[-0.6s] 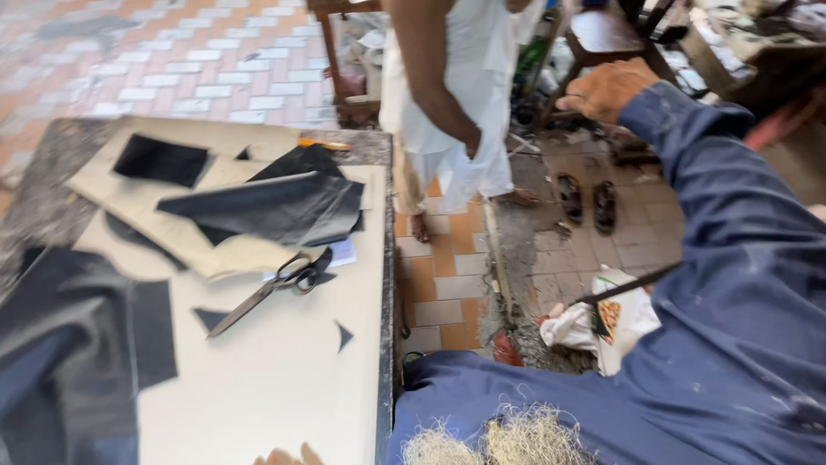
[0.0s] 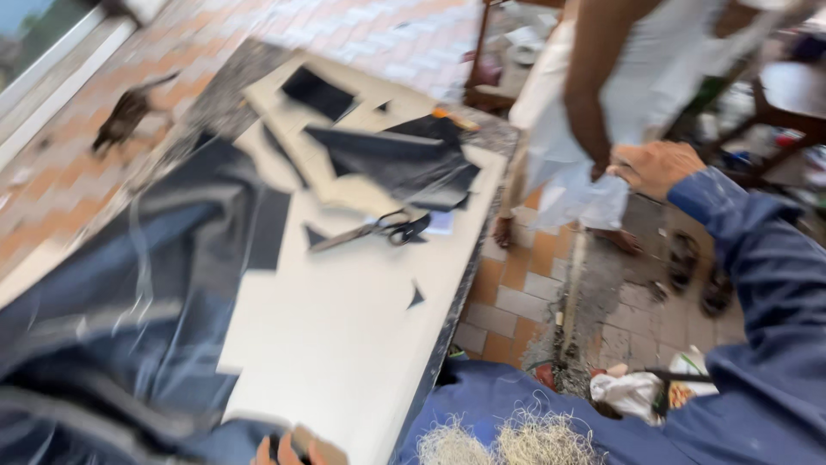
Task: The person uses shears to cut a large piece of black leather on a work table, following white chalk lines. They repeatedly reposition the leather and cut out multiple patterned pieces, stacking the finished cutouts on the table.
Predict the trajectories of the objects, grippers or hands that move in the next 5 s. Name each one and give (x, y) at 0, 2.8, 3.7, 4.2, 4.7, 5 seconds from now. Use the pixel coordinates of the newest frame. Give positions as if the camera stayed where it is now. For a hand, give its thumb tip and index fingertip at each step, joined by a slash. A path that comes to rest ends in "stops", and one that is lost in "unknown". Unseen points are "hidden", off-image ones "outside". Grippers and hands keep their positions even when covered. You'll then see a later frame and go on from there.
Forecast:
large chalk-marked black leather hide: (123, 329) (250, 372) outside outside outside outside
left hand: (308, 429)/(281, 418) outside/(296, 431) outside outside outside outside
right hand: (611, 171)/(618, 167) (720, 237)/(644, 178) (318, 283)/(332, 249) (330, 266)/(341, 248) (334, 269)/(346, 251) (341, 263)/(348, 246)

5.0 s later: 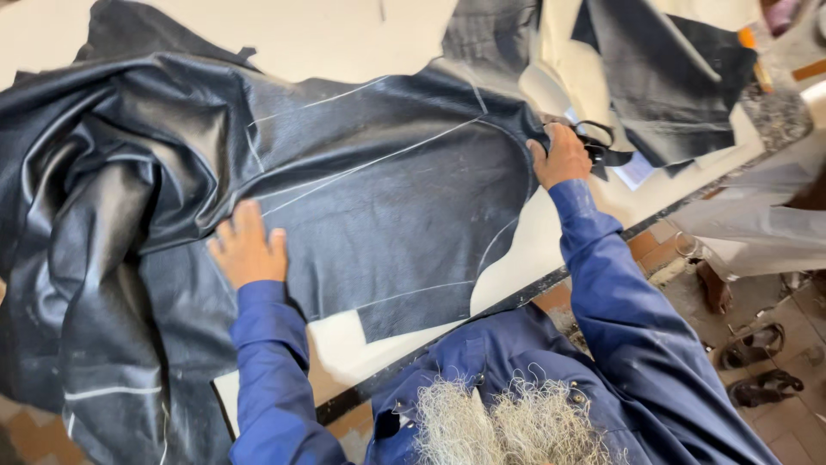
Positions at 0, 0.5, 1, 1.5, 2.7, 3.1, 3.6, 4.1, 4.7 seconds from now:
large chalk-marked black leather hide: (239, 213) (262, 187) (310, 147) (195, 202) stops
sleeve-shaped matte black leather piece: hidden hidden outside outside (393, 201) (402, 259) (399, 236) (405, 218) (401, 230)
stack of cream paper patterns and leather cutouts: (645, 78) (645, 78) (684, 4) outside (680, 42) stops
left hand: (287, 230)/(255, 200) (507, 190)/(482, 148) outside outside (176, 75)/(172, 23) (422, 282)/(415, 254) (330, 243)/(297, 211) (329, 240)/(293, 212) (322, 277)/(285, 257)
right hand: (527, 137)/(546, 124) (571, 108)/(578, 95) (563, 105)/(587, 45) (594, 105)/(611, 51) (525, 158)/(499, 151) (512, 184)/(504, 169) (516, 167)/(532, 148) (519, 157)/(537, 147) (519, 155)/(530, 148)

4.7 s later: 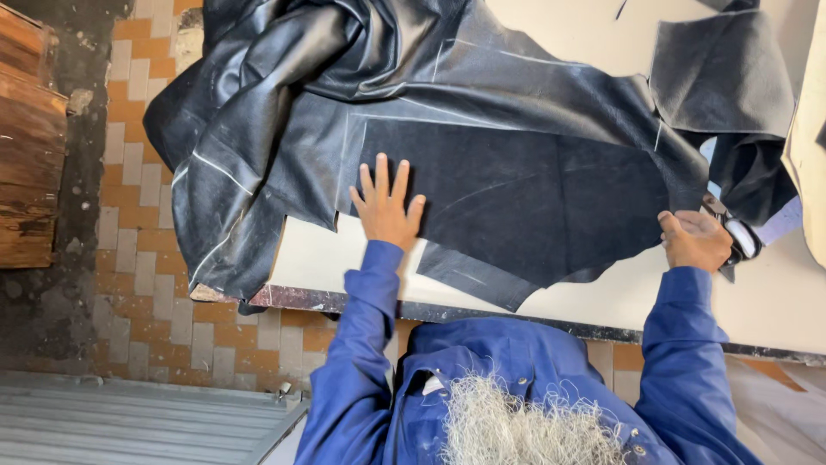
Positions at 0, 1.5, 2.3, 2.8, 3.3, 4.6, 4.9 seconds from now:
large chalk-marked black leather hide: (348, 97) (348, 97) (348, 97) (364, 103) (362, 85) stops
sleeve-shaped matte black leather piece: (516, 200) (506, 194) (513, 185) (513, 185) (513, 185) (500, 191) (499, 191)
left hand: (422, 199)/(407, 163) (363, 189)/(354, 192) (559, 205)/(560, 165) (557, 204)/(558, 164) (557, 205)/(559, 163) (364, 180)/(353, 182) (361, 182)/(351, 186)
right hand: (660, 209)/(674, 211) (660, 220)/(680, 218) (685, 105)/(712, 64) (664, 85)/(679, 68) (580, 201)/(600, 163) (636, 220)/(660, 200) (634, 224)/(656, 208)

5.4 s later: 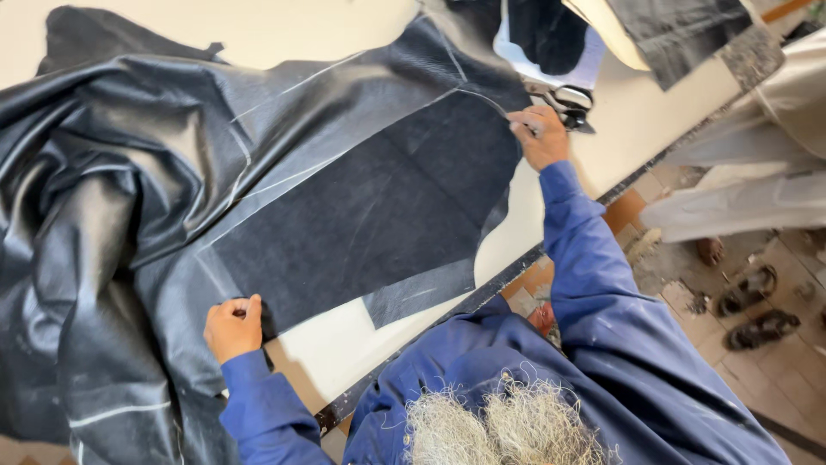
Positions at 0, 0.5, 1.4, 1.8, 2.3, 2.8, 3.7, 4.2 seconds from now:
black-handled tailor's shears: (555, 97) (555, 97) (556, 95) (559, 136) (543, 272) (533, 248) (558, 231) (580, 128)
sleeve-shaped matte black leather piece: (374, 213) (372, 219) (366, 208) (368, 213) (394, 236) (385, 241) (383, 239) (390, 226)
left hand: (255, 298)/(248, 308) (252, 301)/(247, 311) (354, 255)/(343, 241) (485, 233)/(482, 178) (505, 238)/(519, 207) (512, 239)/(527, 209) (502, 244)/(505, 203) (341, 275)/(314, 250)
right hand: (508, 121)/(507, 109) (497, 128)/(503, 116) (568, 117)/(561, 91) (551, 162)/(580, 167) (540, 290)/(530, 307) (524, 257)/(510, 279) (545, 245)/(544, 262) (470, 202)/(464, 161)

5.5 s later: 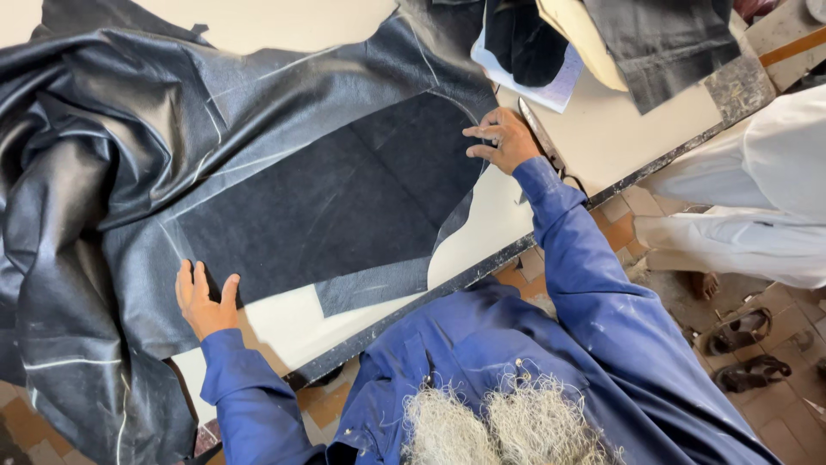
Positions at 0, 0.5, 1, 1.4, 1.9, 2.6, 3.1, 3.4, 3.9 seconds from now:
sleeve-shaped matte black leather piece: (336, 207) (333, 202) (354, 199) (357, 198) (347, 200) (337, 201) (337, 201) (340, 198) (332, 199)
left hand: (236, 278)/(201, 262) (228, 275)/(193, 260) (202, 267)/(190, 281) (220, 270)/(210, 278) (218, 268)/(211, 278) (287, 247)/(266, 235) (368, 198)/(346, 173) (247, 255)/(215, 241) (237, 272)/(209, 254)
right hand: (467, 156)/(464, 132) (472, 148)/(469, 125) (469, 149)/(465, 127) (466, 148)/(464, 125) (471, 147)/(468, 122) (566, 181)/(569, 169) (534, 195)/(536, 171) (477, 152)/(474, 137) (471, 157)/(469, 142)

